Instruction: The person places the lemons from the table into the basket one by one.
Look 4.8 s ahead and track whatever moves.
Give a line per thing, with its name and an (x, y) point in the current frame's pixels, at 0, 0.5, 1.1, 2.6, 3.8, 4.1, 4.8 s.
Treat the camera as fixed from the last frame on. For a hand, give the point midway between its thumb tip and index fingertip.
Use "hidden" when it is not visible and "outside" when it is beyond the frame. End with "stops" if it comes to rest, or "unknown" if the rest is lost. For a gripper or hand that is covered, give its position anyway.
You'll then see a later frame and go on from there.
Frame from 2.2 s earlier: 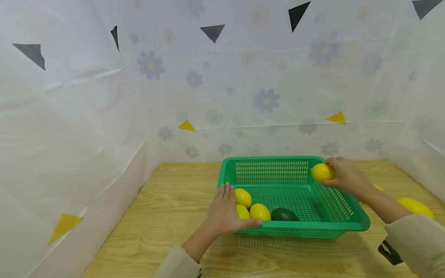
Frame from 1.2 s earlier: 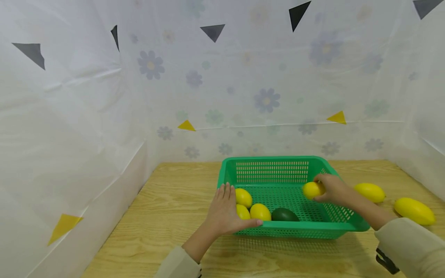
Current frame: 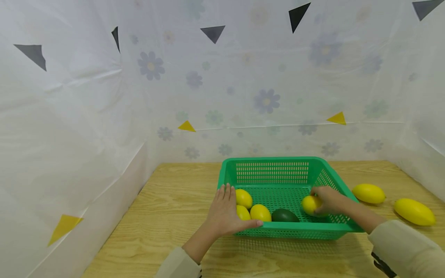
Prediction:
right hand: (314, 205) (313, 207) (309, 199) (331, 180) (348, 174) (350, 175) (352, 180)

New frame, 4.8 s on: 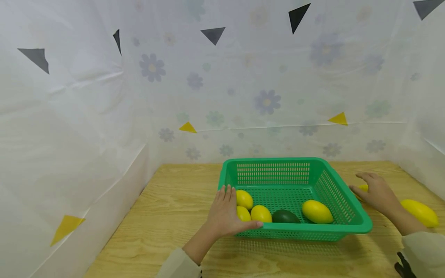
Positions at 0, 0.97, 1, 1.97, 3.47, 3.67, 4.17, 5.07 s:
right hand: (353, 180) (359, 188) (359, 188) (364, 192) (369, 193) (369, 194) (369, 194) (367, 190)

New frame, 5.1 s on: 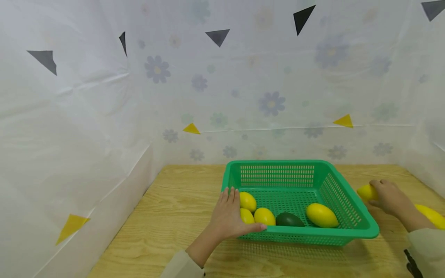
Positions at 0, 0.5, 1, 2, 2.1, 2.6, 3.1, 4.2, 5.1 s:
yellow lemon: (368, 193) (369, 187) (368, 180) (363, 176) (362, 176) (354, 174) (350, 173) (330, 176) (310, 185)
right hand: (374, 194) (375, 187) (372, 181) (364, 177) (363, 176) (355, 175) (351, 174) (331, 177) (310, 186)

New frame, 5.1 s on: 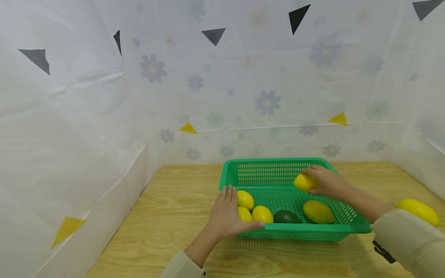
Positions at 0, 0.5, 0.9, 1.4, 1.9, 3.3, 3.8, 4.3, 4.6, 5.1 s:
yellow lemon: (307, 182) (300, 188) (294, 195) (289, 200) (288, 203) stops
right hand: (307, 184) (299, 190) (293, 195) (289, 201) (289, 204) (311, 183) (318, 182) (330, 181) (340, 180) (361, 180)

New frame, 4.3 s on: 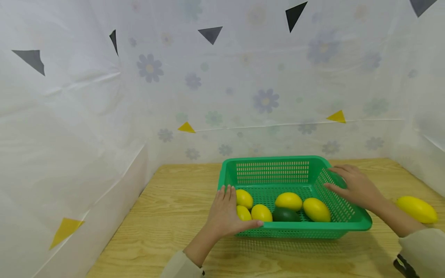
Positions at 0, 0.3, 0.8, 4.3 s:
yellow lemon: (417, 209) (417, 209) (417, 209) (403, 200)
right hand: (328, 179) (338, 178) (359, 178) (406, 200)

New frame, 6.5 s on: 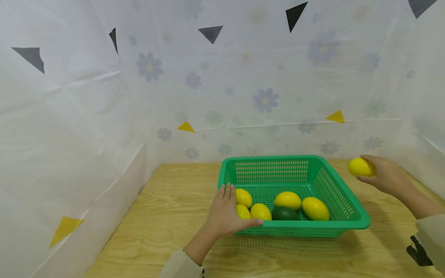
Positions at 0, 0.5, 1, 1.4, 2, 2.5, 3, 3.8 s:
yellow lemon: (362, 168) (352, 164) (343, 163) (335, 162) (323, 165) (314, 172) (307, 179) (306, 185)
right hand: (361, 168) (351, 164) (342, 163) (334, 162) (322, 164) (313, 171) (307, 179) (306, 187)

